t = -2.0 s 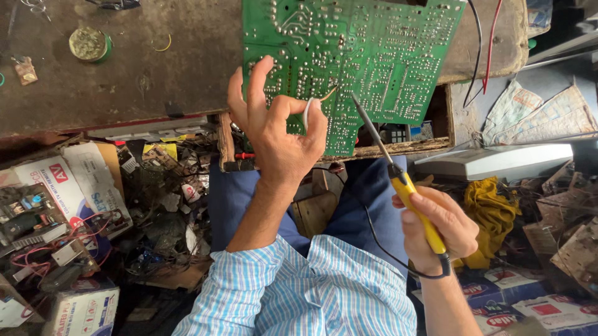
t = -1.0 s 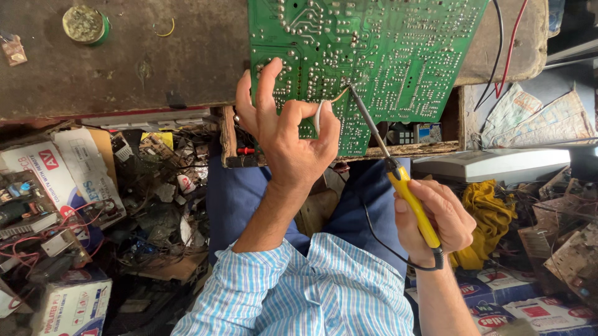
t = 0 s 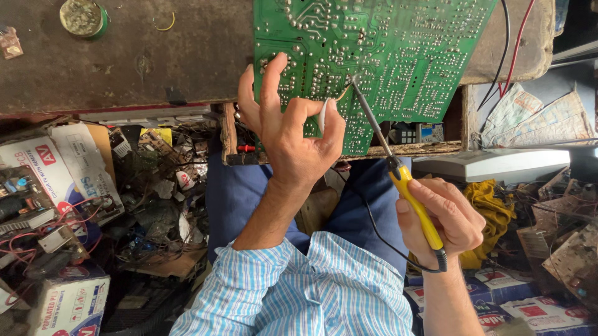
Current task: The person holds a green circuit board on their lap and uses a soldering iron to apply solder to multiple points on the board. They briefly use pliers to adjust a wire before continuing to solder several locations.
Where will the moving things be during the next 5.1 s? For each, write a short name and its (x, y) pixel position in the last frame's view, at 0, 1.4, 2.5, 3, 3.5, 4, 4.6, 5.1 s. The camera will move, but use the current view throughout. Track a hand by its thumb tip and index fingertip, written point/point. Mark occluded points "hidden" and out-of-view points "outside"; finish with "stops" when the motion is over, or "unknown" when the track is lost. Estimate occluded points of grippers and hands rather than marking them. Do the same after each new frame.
yellow-handled soldering iron: (401, 177) (408, 176) (412, 170) (415, 185) (412, 176) (411, 174) (406, 177) (407, 180)
right hand: (401, 193)/(415, 178) (413, 194)/(430, 184) (420, 184)/(431, 178) (423, 204)/(438, 197) (419, 194)/(432, 189) (419, 191)/(432, 186) (411, 195)/(427, 187) (415, 197)/(428, 190)

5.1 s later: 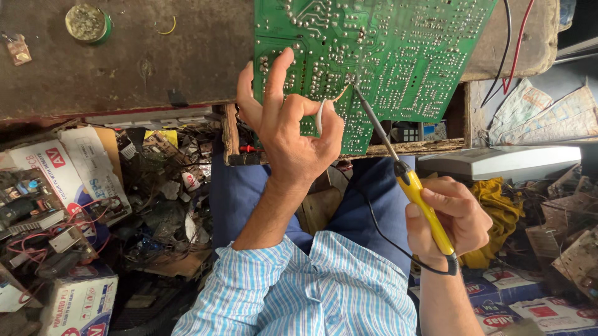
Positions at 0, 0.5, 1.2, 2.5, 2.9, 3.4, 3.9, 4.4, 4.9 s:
yellow-handled soldering iron: (407, 181) (404, 177) (389, 178) (410, 171) (410, 170) (418, 173) (439, 207) (471, 198) (466, 192)
white spool of desoldering wick: (320, 115) (321, 114) (321, 113) (323, 111) (322, 112) (312, 113) (78, 263) (252, 118) (278, 102)
left hand: (328, 105)/(314, 115) (330, 102)/(315, 115) (330, 101)/(316, 114) (333, 100)/(318, 112) (332, 100)/(317, 112) (323, 103)/(309, 113) (100, 248)/(95, 247) (267, 121)/(261, 105) (297, 89)/(290, 86)
right hand: (415, 197)/(428, 191) (409, 191)/(424, 186) (391, 193)/(400, 194) (420, 187)/(431, 185) (415, 187)/(429, 181) (426, 185)/(439, 183) (463, 226)/(469, 215) (485, 220)/(499, 216) (482, 213)/(494, 208)

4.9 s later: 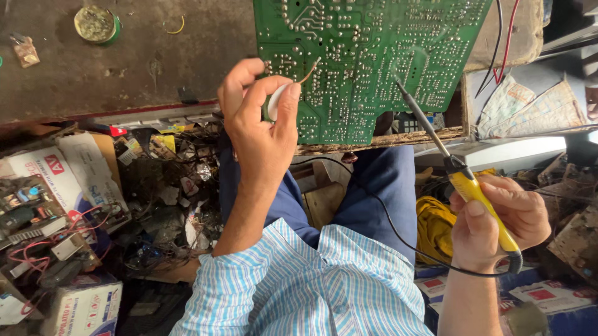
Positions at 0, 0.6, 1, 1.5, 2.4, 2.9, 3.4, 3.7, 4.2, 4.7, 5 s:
yellow-handled soldering iron: (462, 181) (439, 180) (423, 179) (413, 177) (399, 179) (403, 178) (398, 176) (389, 180) (390, 177) (412, 182) (407, 183)
white spool of desoldering wick: (277, 101) (318, 125) (320, 129) (319, 127) (318, 127) (322, 129) (325, 129) (325, 132) stops
left hand: (296, 87)/(288, 85) (333, 113)/(326, 112) (336, 115)/(329, 114) (336, 113)/(329, 112) (334, 115)/(327, 112) stops
right hand: (478, 200)/(489, 195) (452, 202)/(458, 187) (427, 192)/(442, 186) (415, 191)/(433, 180) (405, 189)/(418, 185) (409, 189)/(424, 183) (406, 182)/(414, 183) (392, 192)/(401, 190) (394, 186)/(405, 187) (420, 192)/(431, 188) (412, 193)/(424, 189)

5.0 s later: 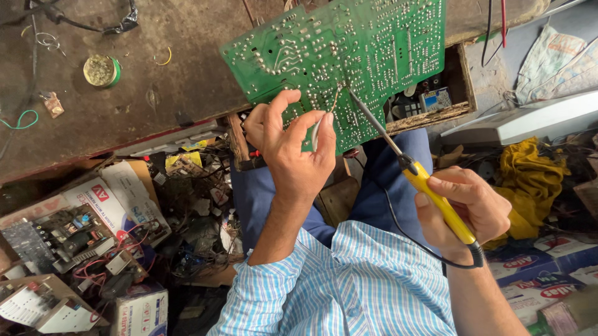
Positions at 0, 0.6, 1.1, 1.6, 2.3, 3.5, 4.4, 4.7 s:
yellow-handled soldering iron: (415, 174) (405, 170) (400, 168) (393, 172) (387, 173) (423, 188) (390, 184) (375, 193)
white spool of desoldering wick: (316, 134) (315, 129) (314, 130) (325, 130) (319, 131) (290, 136) (57, 144) (93, 71)
left hand: (330, 117)/(322, 115) (329, 113)/(321, 111) (329, 114)/(321, 112) (336, 115)/(329, 113) (328, 117)/(322, 114) (300, 128)/(292, 124) (75, 136)/(76, 142) (111, 66)/(113, 76)
right hand: (421, 183)/(435, 178) (413, 182)/(426, 177) (407, 180)/(419, 175) (401, 183)/(410, 180) (391, 185)/(402, 181) (440, 199)/(449, 191) (408, 199)/(419, 185) (392, 207)/(399, 192)

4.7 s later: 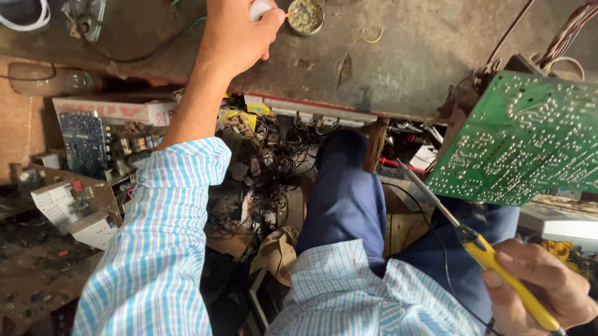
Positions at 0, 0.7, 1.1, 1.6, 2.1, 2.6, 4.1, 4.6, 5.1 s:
green circuit board: (536, 140) (536, 140) (532, 139) (531, 134) (522, 133) (519, 133) stops
yellow-handled soldering iron: (478, 248) (526, 310) (504, 290) (492, 267) (487, 247) (487, 245) (505, 260) (520, 282) (518, 282)
white spool of desoldering wick: (262, 10) (414, 155) (438, 148) (457, 166) (461, 171) (461, 172) (455, 158) (383, 159) (408, 170)
left hand: (281, 14)/(275, 24) (442, 156)/(438, 145) (466, 150)/(461, 145) (477, 166)/(476, 162) (479, 170)/(479, 167) (478, 171)/(478, 168) (477, 154)/(468, 151) (403, 157)/(395, 150) (429, 170)/(421, 162)
right hand: (493, 268)/(510, 259) (531, 329)/(548, 322) (509, 308)/(526, 308) (497, 279)/(509, 279) (492, 259)/(504, 261) (491, 257)/(502, 258) (511, 275)/(522, 274) (527, 299)/(537, 295) (525, 301)/(535, 297)

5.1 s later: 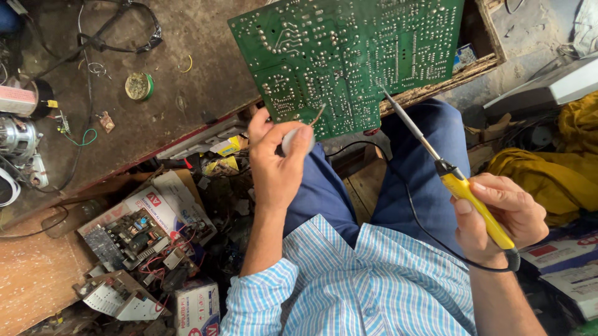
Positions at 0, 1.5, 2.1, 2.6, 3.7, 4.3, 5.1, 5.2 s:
green circuit board: (351, 53) (351, 48) (354, 39) stops
yellow-handled soldering iron: (453, 180) (422, 159) (429, 155) (429, 156) (425, 151) (428, 141) (421, 150) (420, 151)
white spool of desoldering wick: (291, 141) (324, 122) (328, 121) stops
left hand: (306, 130)/(301, 126) (340, 109)/(334, 106) (343, 106)/(336, 105) (350, 109)/(341, 109) (347, 105)/(337, 106) stops
right hand: (466, 196)/(479, 186) (433, 171)/(446, 163) (443, 169)/(451, 160) (441, 168)/(452, 161) (436, 162)/(446, 154) (448, 154)/(452, 144) (433, 162)/(443, 153) (432, 163)/(441, 154)

